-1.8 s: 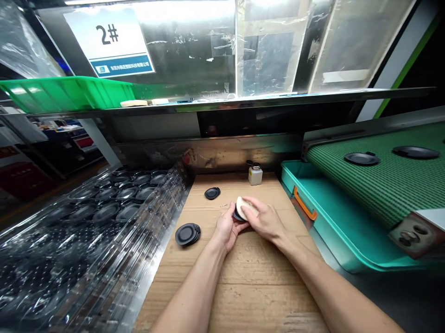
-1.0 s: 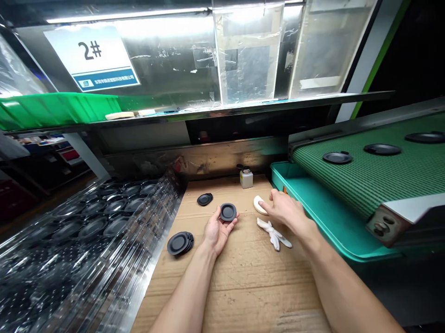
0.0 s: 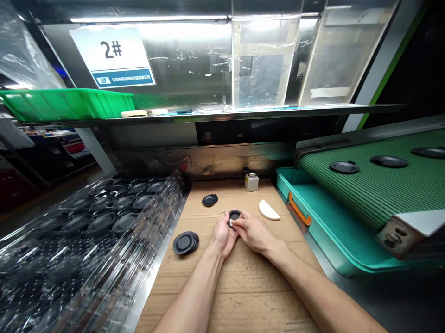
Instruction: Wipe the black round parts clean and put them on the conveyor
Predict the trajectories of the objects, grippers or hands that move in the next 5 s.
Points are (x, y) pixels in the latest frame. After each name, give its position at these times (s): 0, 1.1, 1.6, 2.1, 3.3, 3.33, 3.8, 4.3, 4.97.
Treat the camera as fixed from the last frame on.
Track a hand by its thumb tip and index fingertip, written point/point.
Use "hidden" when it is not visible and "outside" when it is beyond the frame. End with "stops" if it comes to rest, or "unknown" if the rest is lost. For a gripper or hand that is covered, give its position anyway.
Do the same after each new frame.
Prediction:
white twisted cloth: (232, 223) (240, 214) (232, 222) (238, 210) (238, 215) (237, 215) (240, 216) (244, 217) (241, 209)
right hand: (236, 224)/(234, 227) (240, 219)/(239, 220) (235, 225)/(232, 224) (238, 217)/(237, 220) (238, 215)/(238, 217) (237, 216)/(237, 218) (238, 219)/(238, 222) (240, 221)/(239, 221) (241, 212)/(240, 213)

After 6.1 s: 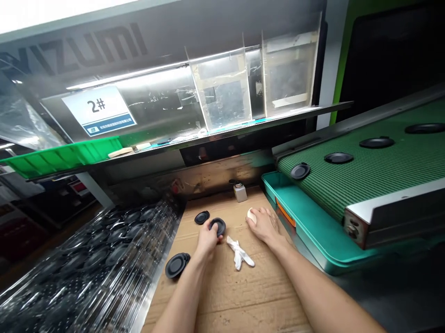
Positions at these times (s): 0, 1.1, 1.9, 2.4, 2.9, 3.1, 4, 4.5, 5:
black round plastic lid: (217, 228) (201, 218) stops
white half-round sponge pad: (252, 216) hidden hidden (255, 214) (252, 214) (252, 214) (211, 234) (224, 220) (212, 237)
black round plastic lid: (300, 171) hidden hidden (242, 220) (239, 229) (224, 219) (198, 232) (206, 233) (206, 234)
left hand: (218, 223)/(216, 218) (301, 176)/(291, 174) (300, 190)/(282, 180) (239, 224)/(235, 210) (239, 229)/(241, 218) (226, 220)/(225, 216) (208, 223)/(220, 220) (214, 224)/(219, 221) (213, 224)/(220, 220)

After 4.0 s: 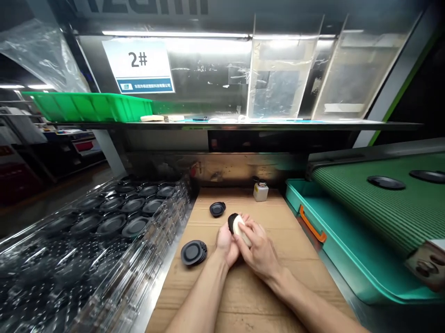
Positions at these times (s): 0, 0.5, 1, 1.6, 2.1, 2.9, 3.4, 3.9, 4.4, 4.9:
white half-round sponge pad: (240, 228) (253, 217) (238, 232) (243, 224) (260, 213) (245, 238) (254, 227) (252, 216) (253, 220) (251, 222)
black round plastic lid: (234, 223) (246, 227) (241, 227) (235, 227) (237, 223) (239, 225) (241, 227) (244, 230) (241, 228) (238, 224)
left hand: (233, 215)/(245, 215) (240, 218)/(247, 216) (237, 218)/(245, 215) (234, 218)/(242, 216) (231, 215)/(239, 214) (236, 217)/(243, 215) (236, 218)/(243, 217) (242, 218)/(251, 217) (238, 217)/(248, 216) (235, 217)/(244, 214)
right hand: (240, 237)/(238, 223) (250, 226)/(250, 215) (243, 231)/(238, 222) (244, 231)/(240, 221) (255, 220)/(259, 206) (244, 232)/(242, 230) (251, 227)/(247, 225) (248, 220)/(248, 217) stops

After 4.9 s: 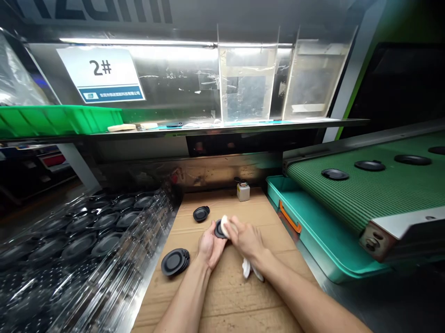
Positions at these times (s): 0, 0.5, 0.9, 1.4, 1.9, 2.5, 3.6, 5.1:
white half-round sponge pad: (225, 226) (226, 224) (230, 232) (232, 238) (245, 230) (261, 230) stops
white twisted cloth: (248, 267) (248, 267) (248, 267) (248, 267) (248, 267) (234, 237) (227, 237) (232, 221)
right hand: (228, 225)/(230, 223) (227, 226)/(229, 220) (229, 228)/(228, 228) (233, 231)/(231, 232) (244, 224)/(242, 225) (233, 233)/(230, 234) (230, 235)/(230, 237) (233, 226)/(233, 230)

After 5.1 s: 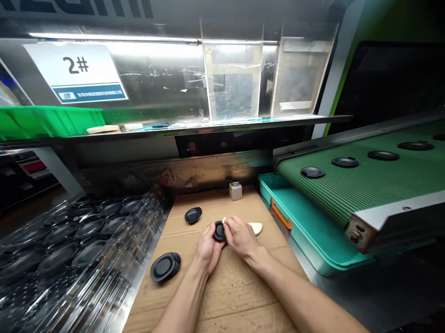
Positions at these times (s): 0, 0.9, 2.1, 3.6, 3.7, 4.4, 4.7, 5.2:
white half-round sponge pad: (255, 228) (255, 228) (255, 228) (235, 221) (227, 225) (210, 245) (210, 242) (237, 222)
white twisted cloth: (225, 220) (221, 236) (223, 219) (231, 271) stops
black round plastic lid: (220, 231) (221, 230) (222, 231) (212, 229) (214, 228) (213, 231) (215, 231) (207, 229)
left hand: (217, 223)/(223, 220) (219, 223)/(223, 221) (221, 224)/(227, 223) (203, 223)/(210, 218) (206, 223)/(212, 218) (209, 221)/(218, 221) (209, 220)/(221, 221) (201, 222)/(209, 217)
right hand: (226, 225)/(226, 229) (224, 229)/(224, 233) (226, 222)/(227, 225) (237, 228)/(236, 218) (230, 230)/(226, 221) (217, 250)/(215, 245) (217, 246)/(214, 239) (235, 227)/(236, 225)

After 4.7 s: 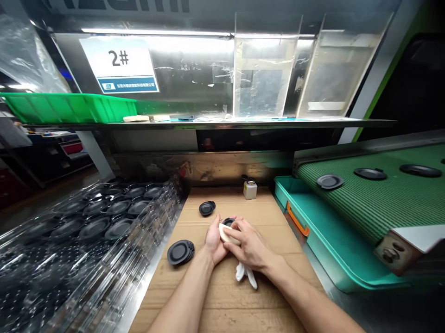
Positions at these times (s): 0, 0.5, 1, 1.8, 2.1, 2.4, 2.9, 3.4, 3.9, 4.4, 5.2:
white half-round sponge pad: (227, 234) (252, 219) (253, 220) (253, 219) (252, 219) (252, 218) (252, 218) (253, 218) (253, 220) stops
black round plastic lid: (229, 225) (221, 223) (231, 219) (239, 224) (239, 224) (240, 223) (241, 225) (242, 226) (228, 229) (225, 226) (219, 276)
left hand: (224, 214)/(235, 216) (215, 214)/(223, 211) (235, 222)/(225, 205) (251, 232)/(229, 202) (250, 232)/(230, 202) (251, 233)/(233, 204) (252, 234)/(233, 204) (251, 234)/(234, 205) (230, 220)/(228, 219) (225, 222)/(222, 212) (202, 259)/(193, 235)
right hand: (232, 240)/(228, 233) (249, 224)/(250, 222) (251, 222)/(252, 218) stops

